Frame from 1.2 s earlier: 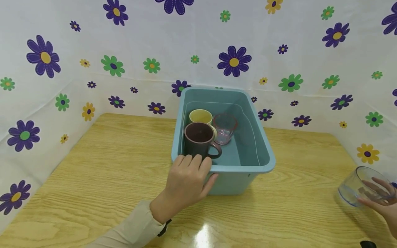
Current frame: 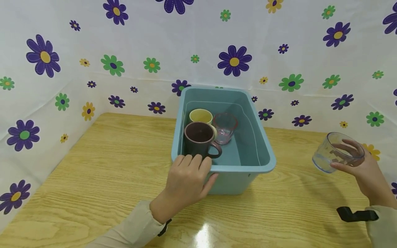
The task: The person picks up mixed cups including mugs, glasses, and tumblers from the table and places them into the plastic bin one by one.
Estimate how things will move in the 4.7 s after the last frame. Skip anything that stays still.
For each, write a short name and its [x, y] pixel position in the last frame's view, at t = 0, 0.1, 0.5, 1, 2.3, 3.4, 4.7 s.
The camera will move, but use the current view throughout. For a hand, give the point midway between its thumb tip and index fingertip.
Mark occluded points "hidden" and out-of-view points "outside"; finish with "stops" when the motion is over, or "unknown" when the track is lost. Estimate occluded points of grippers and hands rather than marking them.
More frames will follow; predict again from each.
clear blue-tinted tumbler: [336, 153] [333, 147] [316, 123] [287, 97] [204, 122] [203, 150] [206, 159]
right hand: [322, 150] [317, 144] [302, 122] [275, 96] [198, 121] [195, 153] [199, 164]

